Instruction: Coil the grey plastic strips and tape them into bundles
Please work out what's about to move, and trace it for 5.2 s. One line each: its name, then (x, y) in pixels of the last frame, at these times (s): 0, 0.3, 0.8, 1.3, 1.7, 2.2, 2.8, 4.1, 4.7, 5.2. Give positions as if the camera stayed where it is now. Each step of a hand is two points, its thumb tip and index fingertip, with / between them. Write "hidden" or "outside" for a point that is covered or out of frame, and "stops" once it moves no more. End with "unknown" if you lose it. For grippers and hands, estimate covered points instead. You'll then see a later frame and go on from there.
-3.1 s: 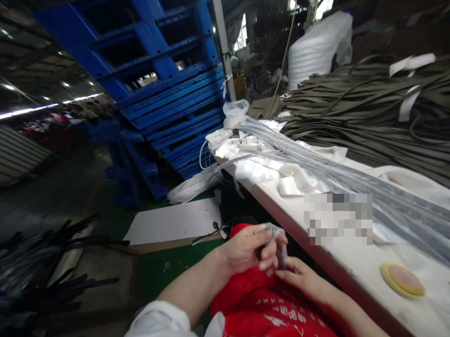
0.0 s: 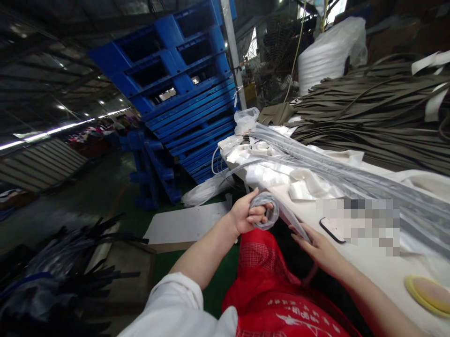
grey plastic-sleeved strip: (266, 211) (255, 181) (293, 223) (297, 239) (318, 257) (327, 272) (345, 316) (344, 314) (340, 315) (338, 312)
white paper band: hidden hidden hidden hidden hidden hidden hidden (404, 314) outside (352, 332)
left hand: (256, 189)/(270, 206) (239, 169)/(251, 170) (313, 238)/(299, 231) (291, 216)/(307, 245) (300, 226)/(310, 233) (322, 246)/(326, 248) (355, 297)/(360, 311) (352, 289)/(354, 303) (347, 289)/(353, 304) (344, 287)/(350, 302)
right hand: (291, 236)/(289, 231) (287, 243)/(286, 259) (317, 237)/(315, 252) (314, 242)/(313, 256) (326, 258)/(321, 259) (328, 274)/(322, 266) (366, 326)/(361, 311) outside outside outside

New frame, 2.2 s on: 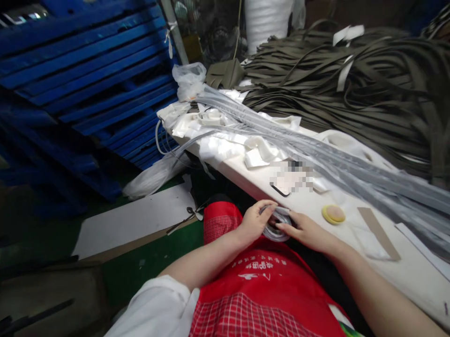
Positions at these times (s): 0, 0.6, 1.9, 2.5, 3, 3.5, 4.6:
grey plastic-sleeved strip: (278, 224) (290, 252) (289, 249) (287, 251) (286, 251) (287, 253) (298, 259)
white paper band: hidden hidden (325, 236) (306, 266) (295, 261) (298, 254) (302, 252)
left hand: (274, 205)/(276, 205) (296, 236)/(299, 243) (295, 230)/(295, 239) (291, 231)/(294, 239) (290, 230)/(292, 238) (291, 234)/(295, 239) (302, 249)/(297, 238)
right hand: (279, 226)/(274, 220) (303, 253)/(299, 243) (342, 248)/(345, 253) (315, 277)/(328, 289) (299, 269)/(310, 281) (303, 256)/(304, 261) (306, 244)/(305, 251)

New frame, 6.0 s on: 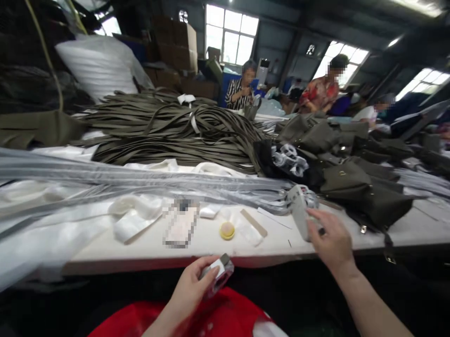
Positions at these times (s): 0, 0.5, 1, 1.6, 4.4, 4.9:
grey plastic-sleeved strip: (219, 274) (227, 276) (225, 266) (207, 272) hidden hidden
white paper band: (217, 267) (224, 269) (224, 264) (208, 270) hidden hidden
piece of clear tape: hidden (324, 224) (284, 248) (213, 274) hidden hidden
left hand: (222, 265)/(223, 259) (227, 266)/(230, 262) (226, 266)/(225, 260) (211, 270)/(211, 261) unknown
right hand: (306, 223)/(304, 211) (330, 223)/(326, 226) (285, 245)/(286, 252) (212, 275)/(218, 284) (313, 175)/(314, 175) (339, 172)/(337, 174)

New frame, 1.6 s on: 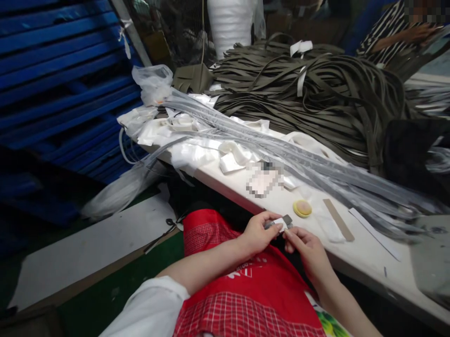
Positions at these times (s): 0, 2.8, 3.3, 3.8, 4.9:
black cloth holding coils: (420, 159) (444, 178) outside hidden outside
right hand: (285, 231)/(285, 240) outside outside unknown

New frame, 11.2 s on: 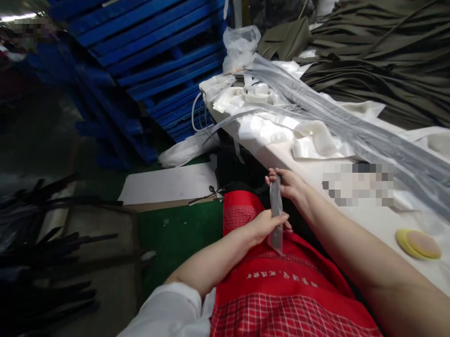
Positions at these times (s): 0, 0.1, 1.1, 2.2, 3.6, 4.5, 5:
grey plastic-sleeved strip: (276, 213) (270, 215) (291, 230) (277, 201) (279, 163) outside (246, 134)
left hand: (288, 212)/(289, 220) (285, 212)/(286, 220) (295, 219)/(297, 240) (284, 200)/(286, 202) (302, 186)/(291, 164) unknown
right hand: (275, 171)/(274, 170) (275, 173)/(273, 171) (296, 209)/(290, 216) (321, 221)/(315, 231) (331, 251)/(311, 255) (287, 184)/(282, 181) (299, 190)/(296, 166)

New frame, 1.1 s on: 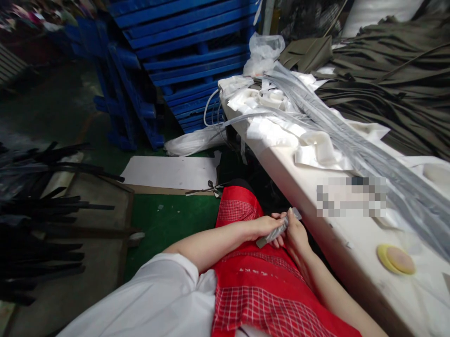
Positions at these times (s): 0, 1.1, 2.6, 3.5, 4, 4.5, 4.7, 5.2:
grey plastic-sleeved strip: (280, 228) (271, 194) (279, 155) outside (255, 121) (303, 153) (288, 138) (287, 203)
left hand: (285, 219)/(284, 238) (278, 194)/(279, 197) (295, 177)/(289, 159) outside (270, 121)/(235, 132) (307, 122)/(331, 152) (283, 110)/(311, 120) (292, 202)/(277, 221)
right hand: (288, 210)/(281, 216) (308, 216)/(301, 227) (311, 239)/(293, 244) (283, 182)/(279, 179) (293, 186)/(294, 165) (319, 198)/(306, 193) (299, 217)/(284, 221) (309, 206)/(300, 210)

